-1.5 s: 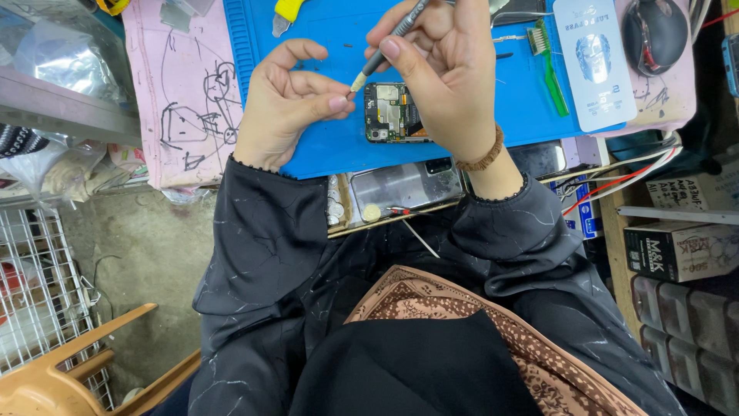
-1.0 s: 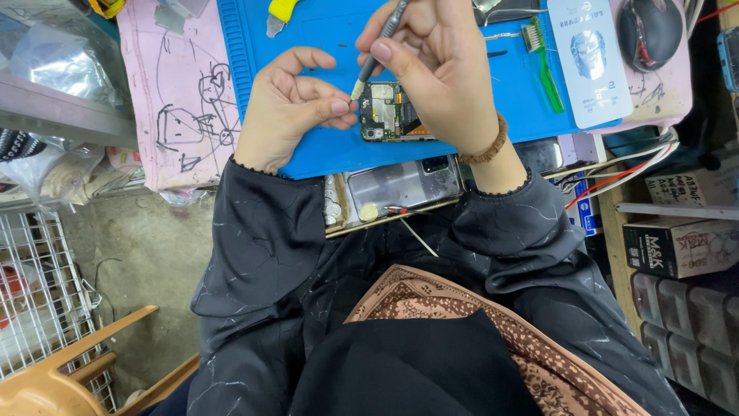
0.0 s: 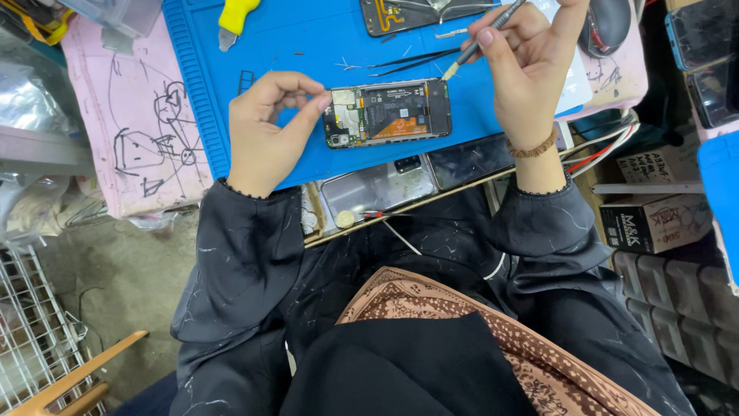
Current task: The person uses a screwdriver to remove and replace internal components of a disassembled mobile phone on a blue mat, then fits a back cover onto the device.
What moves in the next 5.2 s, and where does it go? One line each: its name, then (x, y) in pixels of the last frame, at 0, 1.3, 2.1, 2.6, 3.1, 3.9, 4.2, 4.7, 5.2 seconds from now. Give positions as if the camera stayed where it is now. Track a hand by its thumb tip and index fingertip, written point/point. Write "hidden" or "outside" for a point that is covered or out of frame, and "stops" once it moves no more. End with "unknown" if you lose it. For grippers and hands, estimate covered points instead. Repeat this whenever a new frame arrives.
gray precision screwdriver with red cap: (485, 37) (470, 36) (445, 49) (452, 49) (465, 40) (459, 38) (449, 46) (451, 44) (416, 75)
left hand: (325, 99)/(315, 87) (423, 159)/(439, 98) (420, 161)/(440, 97) (419, 162)/(439, 100) (409, 165)/(400, 104) (288, 120)/(291, 113) (287, 114)/(285, 113) (331, 109)/(323, 95) (348, 123)/(306, 100)
right hand: (485, 30)/outside (459, 47)/outside (438, 47)/(462, 9) (438, 43)/(465, 7) (474, 51)/(495, 1) (459, 47)/outside (436, 46)/(459, 6) (443, 55)/(472, 4) (407, 89)/(471, 33)

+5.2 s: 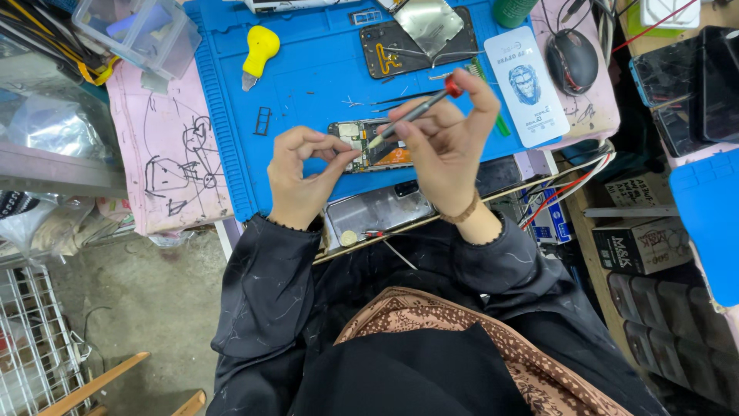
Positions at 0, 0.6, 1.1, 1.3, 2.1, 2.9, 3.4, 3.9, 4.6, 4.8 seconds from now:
gray precision screwdriver with red cap: (413, 113) (402, 114) (404, 115) (401, 119) (404, 115) (404, 115) (404, 116) (415, 112) (500, 96) (495, 100)
left hand: (354, 153)/(317, 133) (351, 159)/(302, 156) (351, 160)/(305, 157) (351, 157)/(311, 161) (352, 157)/(305, 161) (353, 157)/(302, 168) (354, 157)/(307, 165) (364, 160)/(316, 149) (431, 192)/(445, 141) (423, 187)/(446, 143)
right hand: (405, 125)/(459, 80) (395, 121)/(442, 73) (396, 122)/(444, 75) (393, 130)/(442, 87) (396, 121)/(444, 75) (398, 123)/(446, 75) (398, 123)/(446, 76) (408, 118)/(458, 75) (485, 106)/(543, 73) (481, 111)/(537, 77)

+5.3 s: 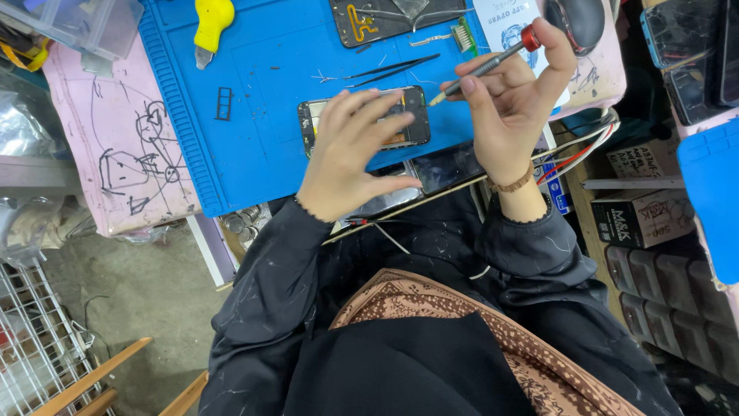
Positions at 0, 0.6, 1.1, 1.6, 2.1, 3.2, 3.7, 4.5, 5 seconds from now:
gray precision screwdriver with red cap: (484, 67) (366, 83) (385, 60) (363, 58) (335, 74) (313, 84) (298, 99) (304, 84) (284, 93)
left hand: (412, 178)/(402, 119) (299, 146)/(309, 134) (290, 150)/(295, 134) (271, 142)/(263, 113) (271, 146)/(261, 112) (271, 147)/(260, 114) (272, 148)/(258, 113) (242, 134)/(213, 99) (254, 110)/(247, 105)
right hand: (464, 81)/(534, 34) (356, 97)/(399, 36) (375, 71)/(425, 10) (356, 69)/(400, 12) (331, 89)/(361, 36) (314, 101)/(322, 49) (291, 116)/(282, 68) (288, 106)/(298, 55) (299, 110)/(283, 73)

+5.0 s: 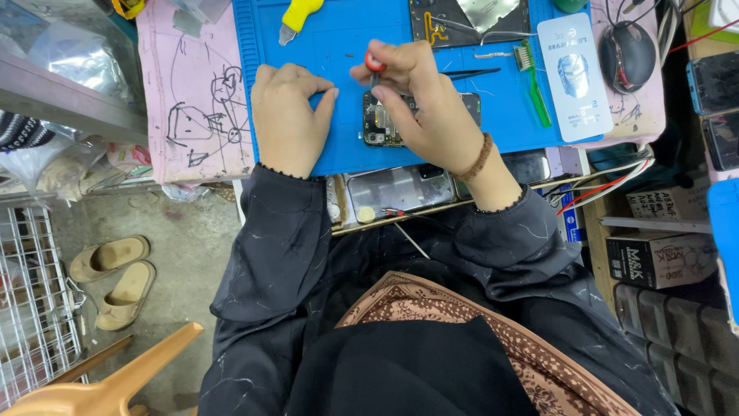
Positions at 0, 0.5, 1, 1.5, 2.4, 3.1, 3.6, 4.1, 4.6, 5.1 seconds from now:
gray precision screwdriver with red cap: (375, 77) (384, 76) (384, 77) (388, 68) (432, 71) (416, 67) (409, 80) (413, 101) (425, 95) (422, 80)
left hand: (331, 92)/(327, 87) (332, 92)/(328, 91) (323, 80)/(322, 80) (324, 88)/(320, 89) (338, 77)/(334, 61) (363, 102)/(333, 81) (324, 65)/(304, 57) (337, 147)/(342, 139) (342, 145)/(340, 144) (349, 110)/(357, 108)
right hand: (382, 97)/(383, 59) (374, 89)/(389, 48) (374, 88)/(387, 47) (379, 84)/(401, 36) (432, 71)/(471, 31) (413, 70)/(461, 29) (402, 86)/(444, 50) (407, 105)/(443, 72) (421, 97)/(463, 66) (423, 80)/(474, 46)

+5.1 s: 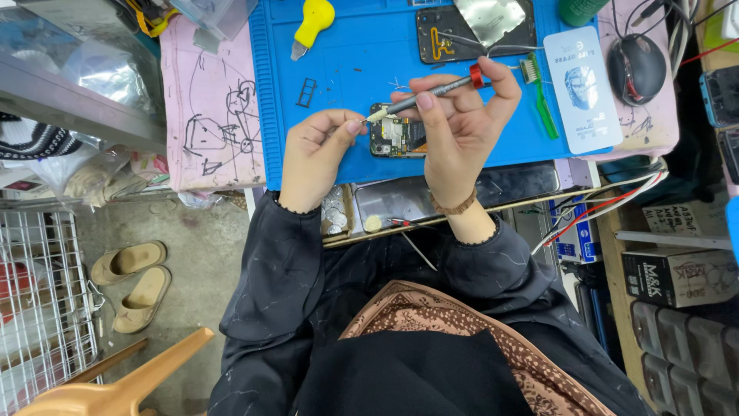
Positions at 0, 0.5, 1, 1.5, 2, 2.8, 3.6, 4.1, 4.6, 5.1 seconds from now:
gray precision screwdriver with red cap: (425, 97) (426, 99) (417, 114) (418, 84) (445, 102) (411, 83) (404, 109) (399, 84) (398, 86) (392, 88)
left hand: (355, 125)/(362, 122) (355, 125)/(362, 121) (354, 122)/(359, 119) (369, 133)/(370, 124) (359, 145)/(381, 133) (358, 153)/(376, 147) (353, 151)/(368, 147) (357, 150)/(374, 136) stops
right hand: (426, 97)/(476, 64) (424, 101)/(475, 70) (407, 119)/(463, 99) (412, 89)/(454, 54) (438, 106)/(478, 71) (404, 90)/(437, 53) (400, 116)/(428, 76) (394, 91)/(423, 55) (393, 92)/(422, 56) (386, 97)/(408, 56)

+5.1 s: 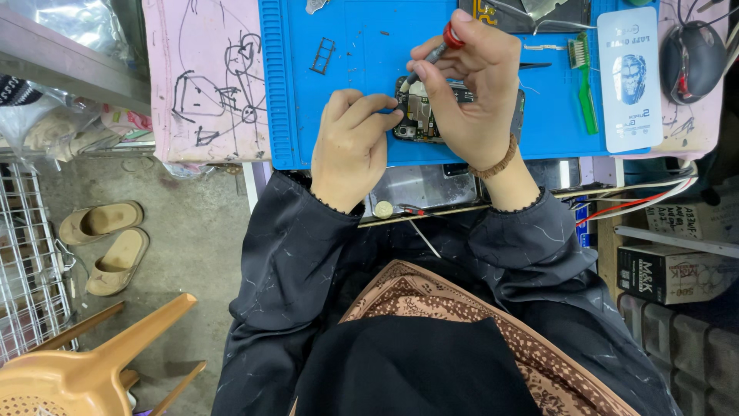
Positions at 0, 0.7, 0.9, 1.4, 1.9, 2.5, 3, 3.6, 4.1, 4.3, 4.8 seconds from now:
gray precision screwdriver with red cap: (431, 59) (463, 20) (453, 12) (442, 28) (442, 27) (425, 37) (409, 40) (409, 35) (407, 34) (416, 15) (412, 36)
left hand: (381, 127)/(398, 117) (381, 126)/(397, 113) (383, 123)/(396, 109) (394, 115)/(393, 115) (395, 119)/(394, 121) (395, 119)/(396, 116) (397, 116)/(391, 122) (395, 125)/(399, 119) (388, 124)/(403, 112) (369, 106)/(373, 66) (331, 62)/(339, 44)
right hand: (420, 69)/(459, 21) (452, 21)/outside (447, 24)/outside (435, 40)/outside (436, 43)/outside (424, 53)/outside (407, 54)/(412, 4) (409, 51)/(420, 10) (391, 45)/outside (406, 34)/outside (418, 43)/outside

